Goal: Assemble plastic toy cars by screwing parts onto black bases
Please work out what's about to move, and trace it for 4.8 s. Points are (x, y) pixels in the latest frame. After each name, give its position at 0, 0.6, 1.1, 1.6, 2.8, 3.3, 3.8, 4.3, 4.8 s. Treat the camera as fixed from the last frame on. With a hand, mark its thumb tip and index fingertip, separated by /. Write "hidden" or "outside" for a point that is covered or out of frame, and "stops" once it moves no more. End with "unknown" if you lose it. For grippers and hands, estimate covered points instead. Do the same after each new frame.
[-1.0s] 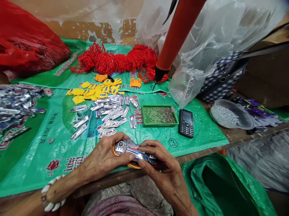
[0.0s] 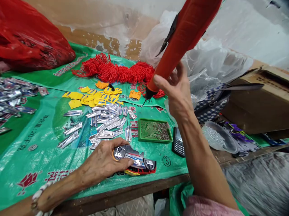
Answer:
red electric screwdriver: (181, 42) (204, 65) (202, 79) (198, 79) (198, 115) (194, 123) (197, 103) (199, 91) (196, 91)
right hand: (152, 71)/(163, 57) (160, 89)/(168, 82) (157, 98)/(163, 91) (155, 99)/(160, 93) (169, 112)/(167, 133) (157, 122)/(168, 143) unknown

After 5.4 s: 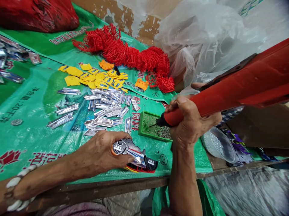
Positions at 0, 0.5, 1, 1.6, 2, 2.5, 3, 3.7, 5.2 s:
red, yellow and black toy car: (135, 157) (135, 156) (135, 156) (135, 157) (136, 156) (135, 155) (136, 157) (137, 158) (105, 154)
red electric screwdriver: (233, 89) (231, 90) (228, 89) (227, 87) (237, 102) hidden hidden hidden hidden
left hand: (129, 156)/(133, 151) (130, 156)/(132, 152) (129, 157)/(133, 151) (129, 156)/(132, 148) (129, 156)/(132, 146) (130, 157)/(132, 146) (132, 157)/(133, 145) (133, 158)/(134, 147) (102, 171)/(114, 140)
right hand: (178, 95)/(189, 90) (177, 97)/(186, 95) (181, 93)/(193, 87) (177, 93)/(189, 87) (218, 84)/(234, 69) unknown

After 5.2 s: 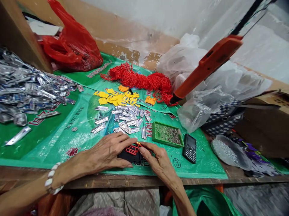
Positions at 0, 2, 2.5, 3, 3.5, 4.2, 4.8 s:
right hand: (140, 147)/(134, 145) (123, 129)/(117, 123) (139, 145)/(140, 146) (139, 143)/(139, 147) (136, 145)/(135, 148) (137, 146)/(134, 149) (147, 155)/(140, 148)

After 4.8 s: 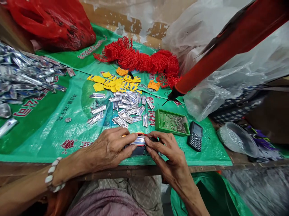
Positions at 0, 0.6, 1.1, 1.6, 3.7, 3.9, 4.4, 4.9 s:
red, yellow and black toy car: (138, 145) (139, 145) (153, 144) (154, 142) (153, 144) (152, 145) stops
red electric screwdriver: (228, 48) (228, 48) (228, 48) (218, 29) hidden (248, 107) (239, 111) (236, 115)
silver side panel: (139, 140) (140, 141) (152, 140) stops
left hand: (135, 144)/(137, 141) (133, 144)/(137, 143) (150, 142)/(149, 144) (147, 142)/(154, 143) (149, 143)/(148, 143) (149, 143)/(148, 143) (148, 144)/(149, 140) (149, 146)/(149, 141)
right hand: (150, 146)/(142, 141) (149, 147)/(143, 142) (228, 67)/(254, 45) (198, 29)/(195, 27) (260, 72)/(261, 87) (275, 74)/(263, 97) (248, 87)/(242, 71) (244, 90)/(240, 75)

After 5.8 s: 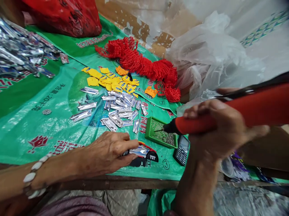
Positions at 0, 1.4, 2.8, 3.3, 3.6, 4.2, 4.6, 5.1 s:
red, yellow and black toy car: (138, 154) (139, 153) (140, 153) (140, 155) (139, 154) (139, 163) (142, 155) (135, 155)
red electric screwdriver: (244, 111) (230, 107) (216, 134) (214, 141) (213, 145) (247, 88) outside outside
silver side panel: (139, 151) (140, 151) (142, 150) (141, 150) (141, 150) (140, 163) (141, 162) (131, 153)
left hand: (135, 154)/(138, 151) (137, 154)/(140, 150) (138, 155)/(138, 148) (139, 155)/(141, 148) (139, 154)/(141, 147) (134, 171)/(141, 142) (136, 167)/(151, 141) (138, 158)/(137, 135)
right hand: (215, 101)/(222, 104) (204, 97)/(211, 97) unknown

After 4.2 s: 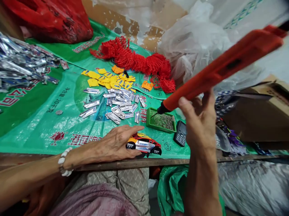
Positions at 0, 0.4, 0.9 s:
red, yellow and black toy car: (144, 146) (145, 138) (140, 139)
red electric screwdriver: (219, 69) (253, 28) (253, 28)
silver side panel: (144, 146) (145, 143) (136, 137)
left hand: (140, 152)/(143, 129) (141, 148)/(151, 125) (142, 140)/(140, 124)
right hand: (183, 100)/(198, 85) (169, 141)/(161, 128) (155, 139)/(155, 126)

